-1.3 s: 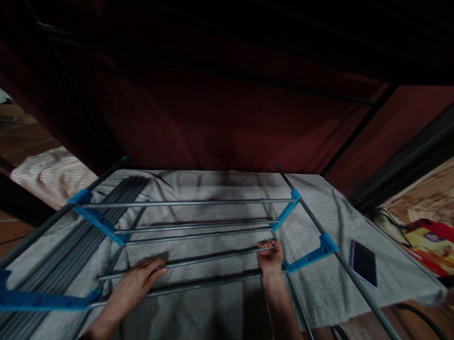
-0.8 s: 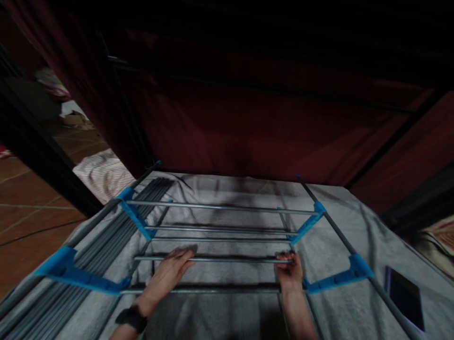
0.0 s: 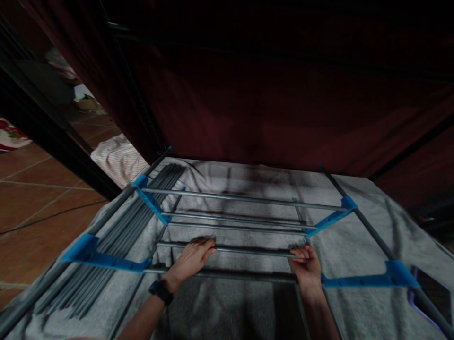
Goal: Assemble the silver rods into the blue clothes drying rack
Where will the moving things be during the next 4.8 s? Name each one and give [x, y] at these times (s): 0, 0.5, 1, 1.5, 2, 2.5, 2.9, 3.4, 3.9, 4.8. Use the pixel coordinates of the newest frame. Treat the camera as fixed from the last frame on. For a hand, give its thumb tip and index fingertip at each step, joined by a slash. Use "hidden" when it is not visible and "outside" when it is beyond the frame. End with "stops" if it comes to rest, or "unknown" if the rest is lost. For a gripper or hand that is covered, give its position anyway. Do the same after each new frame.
silver metal rod: [231, 248] [231, 248] [232, 248] [236, 246] [240, 245] [244, 243] [236, 251] [232, 245] [231, 240] [268, 249]
left hand: [214, 249]/[215, 250] [217, 251]/[216, 250] [220, 252]/[221, 247] [239, 254]/[239, 250] [232, 251]/[236, 247] [177, 243]/[187, 236] [210, 251]/[217, 246] [211, 248]/[216, 240] [218, 245]/[224, 241] [221, 241]/[229, 235]
right hand: [306, 247]/[310, 256] [305, 245]/[308, 251] [278, 242]/[282, 248] [278, 243]/[282, 248] [266, 246]/[266, 244] [284, 248]/[285, 244] [266, 245]/[266, 245] [288, 249]/[289, 248] [282, 250]/[284, 249] [263, 254]/[256, 241]

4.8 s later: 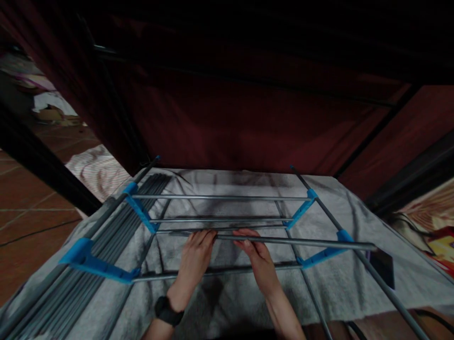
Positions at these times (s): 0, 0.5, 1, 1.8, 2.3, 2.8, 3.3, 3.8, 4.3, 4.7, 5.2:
silver metal rod: [252, 239] [304, 219] [219, 229] [214, 243] [215, 243] [217, 248] [217, 251] [220, 252] [219, 253] stops
left hand: [211, 239]/[218, 233] [220, 248]/[229, 237] [220, 267]/[238, 256] [195, 248]/[207, 241] [196, 251]/[209, 242] [208, 250]/[213, 244] [216, 254]/[220, 250] [218, 256]/[221, 253] [219, 257]/[221, 253] [219, 259]/[220, 258] [218, 259]/[220, 258]
right hand: [247, 241]/[241, 233] [280, 223]/[279, 213] [227, 237]/[218, 228] [272, 248]/[282, 236] [280, 248]/[284, 243] [277, 243]/[276, 246] [275, 245]/[274, 246] [271, 249]/[271, 248] [271, 253]/[270, 256] [263, 254]/[260, 256] [254, 243]/[252, 239]

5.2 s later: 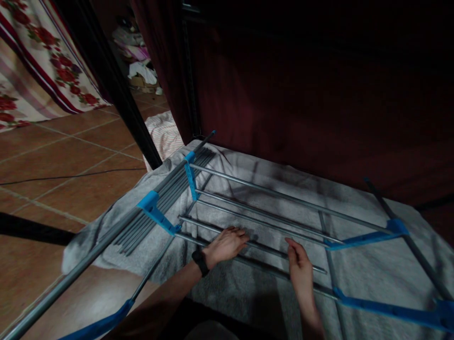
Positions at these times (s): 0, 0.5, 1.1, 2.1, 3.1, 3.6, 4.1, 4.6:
left hand: [246, 246]/[247, 246] [242, 241]/[242, 242] [243, 241]/[244, 242] [242, 243]/[244, 242] [242, 237]/[242, 235] [242, 237]/[241, 235] [238, 236]/[241, 236] [237, 237]/[242, 236]
right hand: [288, 247]/[285, 241] [263, 226]/[260, 222] [261, 227]/[259, 221] [261, 226]/[256, 221] [257, 222]/[252, 216] [258, 222]/[252, 217] [258, 225]/[255, 216] [295, 215]/[289, 209]

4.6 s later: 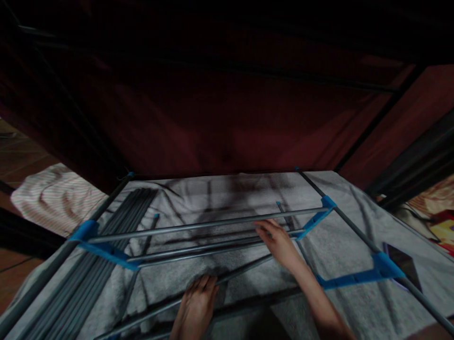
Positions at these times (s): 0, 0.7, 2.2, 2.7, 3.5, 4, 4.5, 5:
silver metal rod: [220, 280] [224, 280] [218, 281] [221, 277] [241, 278] [229, 275] [232, 275] [225, 275]
left hand: [211, 288]/[218, 280] [203, 303]/[221, 286] [212, 290]/[219, 282] [214, 289]/[221, 278] [186, 292]/[192, 286] [186, 291]/[193, 279] [216, 284]/[218, 274] [223, 284]/[220, 281]
right hand: [258, 230]/[251, 225] [245, 198]/[240, 198] unknown

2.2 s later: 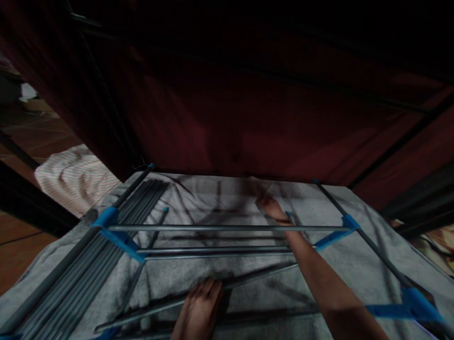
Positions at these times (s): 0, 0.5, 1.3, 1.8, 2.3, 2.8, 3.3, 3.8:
silver metal rod: [221, 286] [227, 283] [246, 287] [236, 283] [239, 283] [231, 281] [245, 281] [242, 283]
left hand: [214, 295]/[222, 287] [219, 294]/[225, 284] [190, 293]/[197, 287] [190, 291]/[197, 279] [223, 290]/[224, 279] [229, 290]/[225, 286] [228, 290]/[230, 287] [183, 289]/[192, 283]

